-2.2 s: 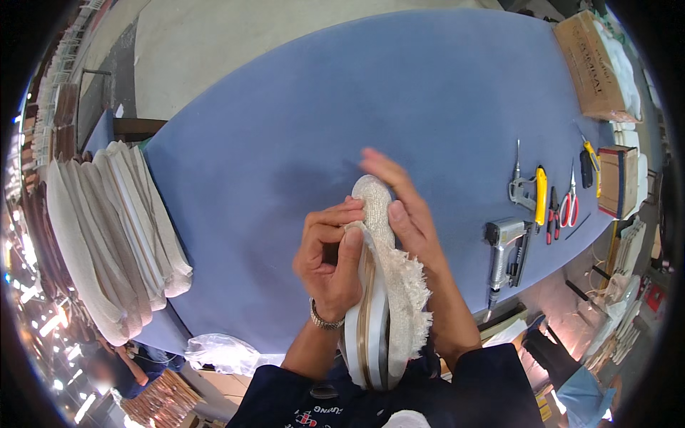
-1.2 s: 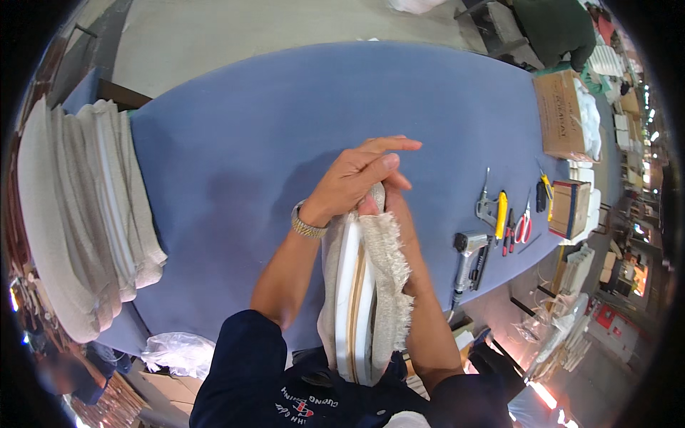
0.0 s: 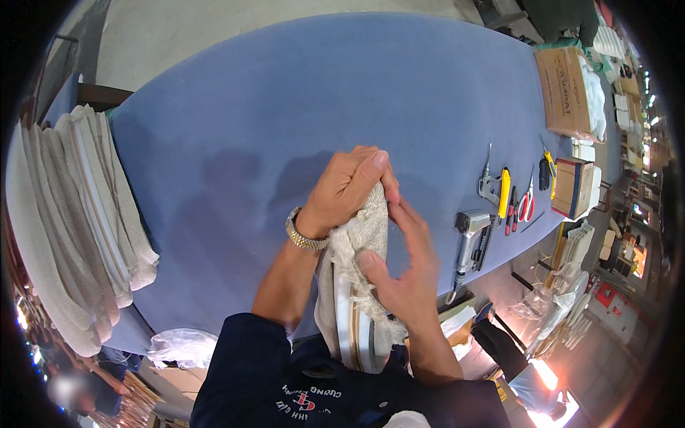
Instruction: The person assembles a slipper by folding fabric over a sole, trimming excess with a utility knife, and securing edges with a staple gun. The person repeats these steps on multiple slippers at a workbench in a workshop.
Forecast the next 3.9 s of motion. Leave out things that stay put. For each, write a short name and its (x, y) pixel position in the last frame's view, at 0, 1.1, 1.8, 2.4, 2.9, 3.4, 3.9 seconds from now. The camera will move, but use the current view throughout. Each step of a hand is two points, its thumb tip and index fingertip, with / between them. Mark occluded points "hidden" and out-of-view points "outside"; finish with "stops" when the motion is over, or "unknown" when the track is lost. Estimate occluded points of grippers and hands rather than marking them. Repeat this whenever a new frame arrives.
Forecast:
silver pneumatic staple gun: (472, 239) (472, 239) (472, 239) (475, 227) (486, 227) (458, 244) (448, 239)
left hand: (378, 152)/(392, 196) (376, 182)/(397, 172) (365, 207)/(389, 172) (364, 213)/(390, 165) (370, 218)/(394, 162) (366, 217)/(394, 158) (371, 210)/(395, 149)
right hand: (356, 258)/(395, 198) (398, 246)/(395, 205) (375, 263)/(371, 226) (453, 240)/(479, 214) (476, 239)/(490, 216) (428, 263)/(426, 195) (418, 268)/(409, 189)

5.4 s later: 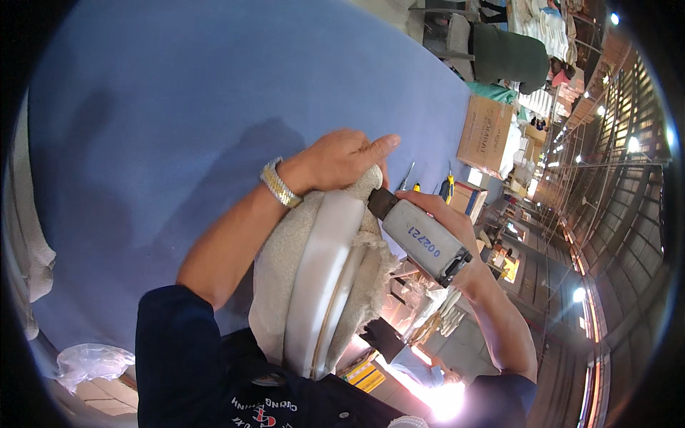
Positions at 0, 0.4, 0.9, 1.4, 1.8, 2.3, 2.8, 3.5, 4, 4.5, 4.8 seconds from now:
beige fabric-covered padded panel: (321, 270) (317, 269) (312, 274) (382, 390) (448, 393) (421, 390) (405, 375) (273, 332) (306, 356) (308, 352) (307, 349)
silver pneumatic staple gun: (421, 238) (418, 241) (407, 199) (361, 232) (399, 329) stops
left hand: (389, 141)/(373, 178) (379, 140)/(370, 179) (374, 125)/(359, 159) (567, 355)/(461, 328) (488, 393)/(496, 350) (432, 368)/(460, 401) (413, 352)/(433, 403) (327, 294)/(300, 269) (323, 323)/(320, 299) (330, 324)/(329, 304) (331, 315)/(333, 296)
right hand: (399, 254)/(399, 193) (399, 263)/(398, 194) (400, 217)/(394, 172) (349, 240)/(360, 214) (534, 321)/(523, 331) (532, 350)/(473, 378) (549, 325)/(483, 357) (336, 240)/(312, 234) (329, 329)/(353, 306) (328, 324)/(339, 313) (331, 313)/(340, 305)

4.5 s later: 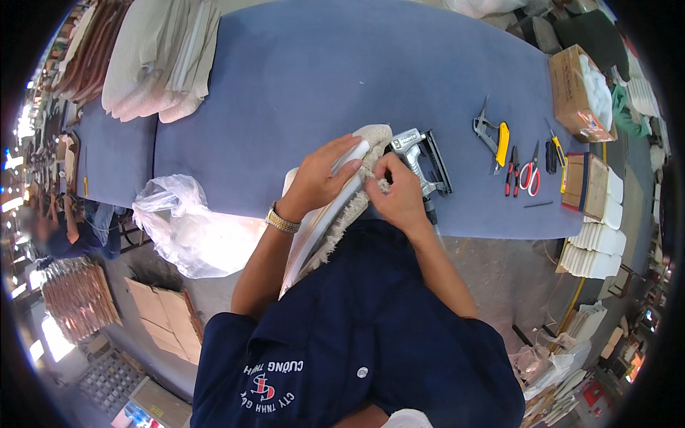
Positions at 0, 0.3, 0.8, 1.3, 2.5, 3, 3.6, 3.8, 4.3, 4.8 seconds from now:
large yellow utility knife: (502, 146) (502, 146) (502, 146) (502, 146) (496, 132) (313, 148) (357, 165) (360, 163) (360, 160) (353, 169)
left hand: (357, 163)/(359, 139) (364, 160)/(366, 135) (367, 159)/(369, 135) (369, 165)/(373, 135) (368, 169)/(362, 129) (316, 167)/(307, 145) (347, 178)/(355, 150) (348, 175)/(356, 147) (347, 175)/(354, 148) (343, 182)/(350, 154)
right hand: (364, 183)/(378, 172) (370, 171)/(382, 167) (385, 172)/(387, 154) (392, 165)/(390, 156) (490, 156)/(500, 148) (372, 168)/(381, 147) (384, 156)/(389, 156) stops

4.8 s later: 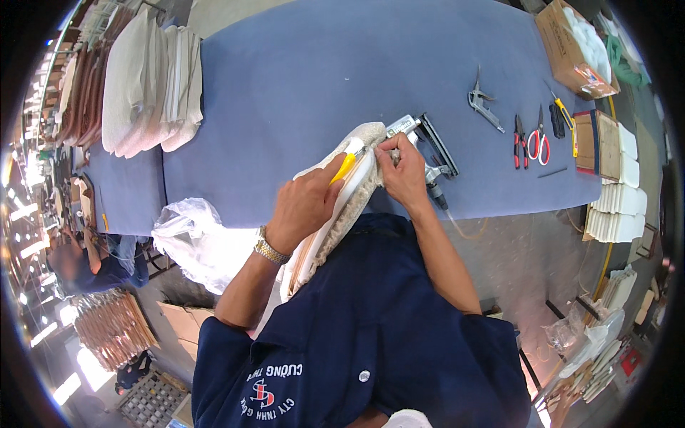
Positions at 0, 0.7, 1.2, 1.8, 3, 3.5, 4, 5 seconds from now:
large yellow utility knife: (342, 169) (329, 174) (345, 163) (352, 159) (350, 171) (351, 168) (354, 168) (357, 170)
left hand: (339, 184)/(342, 154) (340, 181)/(345, 154) (348, 176)/(351, 148) (355, 173)/(355, 147) (351, 190)/(351, 159) (350, 185)/(353, 154) (351, 185)/(354, 155) (358, 188)/(358, 161)
right hand: (378, 150)/(384, 149) (378, 154)/(382, 148) (380, 155)/(385, 150) (381, 154)/(387, 149) (392, 165)/(395, 159) (384, 163)/(387, 160) (385, 165)/(387, 161) (387, 159)/(390, 156)

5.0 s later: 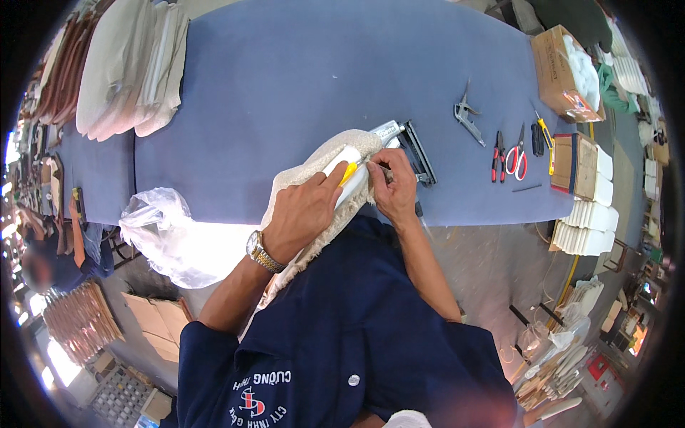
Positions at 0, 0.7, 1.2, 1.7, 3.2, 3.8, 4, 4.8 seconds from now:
beige fabric-covered padded panel: (321, 212) (314, 213) (315, 205) (320, 209) (330, 209) (356, 212) (362, 217) (323, 213)
large yellow utility knife: (346, 174) (352, 152) (405, 215) (374, 217) (377, 232) (451, 162) stops
left hand: (340, 191)/(342, 163) (350, 182)/(342, 132) (371, 237)/(373, 205) (353, 215)/(359, 204) (345, 156)/(345, 151) (389, 163)/(398, 155) (418, 185)/(436, 176) (363, 201)/(365, 142)
right hand: (371, 163)/(374, 160) (382, 177)/(386, 156) (408, 189)/(395, 180) (372, 190)/(368, 193) (370, 204)/(370, 207) (426, 165)/(416, 153) (425, 183)/(409, 176) (493, 225)/(499, 221)

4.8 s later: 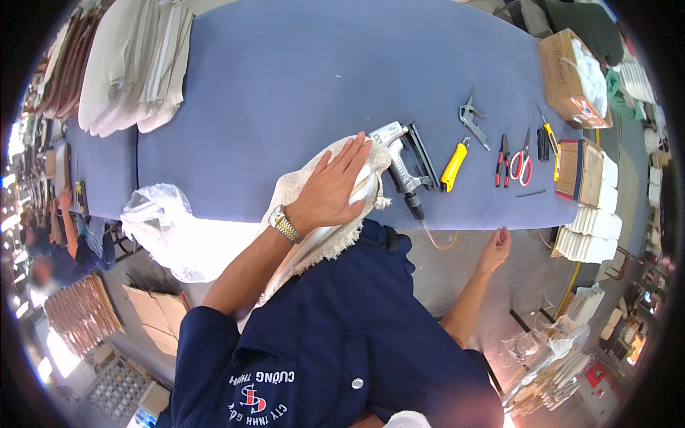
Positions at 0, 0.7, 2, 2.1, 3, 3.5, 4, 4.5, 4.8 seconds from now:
beige fabric-covered padded panel: (321, 214) (316, 197) (316, 197) (317, 196) (317, 197) (315, 192) (318, 189) stops
silver pneumatic staple gun: (405, 157) (405, 157) (402, 155) (405, 152) (384, 192) (380, 191) (377, 188) (375, 184) (383, 187)
left hand: (362, 203)/(366, 143) (358, 191)/(369, 161) (343, 167)/(355, 133) (344, 167)/(355, 134) (346, 171)/(358, 137) (341, 170)/(351, 138) (342, 170)/(353, 135) (343, 163)/(361, 121) (341, 165)/(360, 129)
right hand: (495, 230)/(502, 227) (385, 146)/(372, 140) (382, 159)/(398, 124) (383, 159)/(399, 122) (371, 201)/(383, 161) (369, 197)/(379, 157) (366, 199)/(375, 151) (366, 193)/(378, 151) (369, 194)/(385, 151)

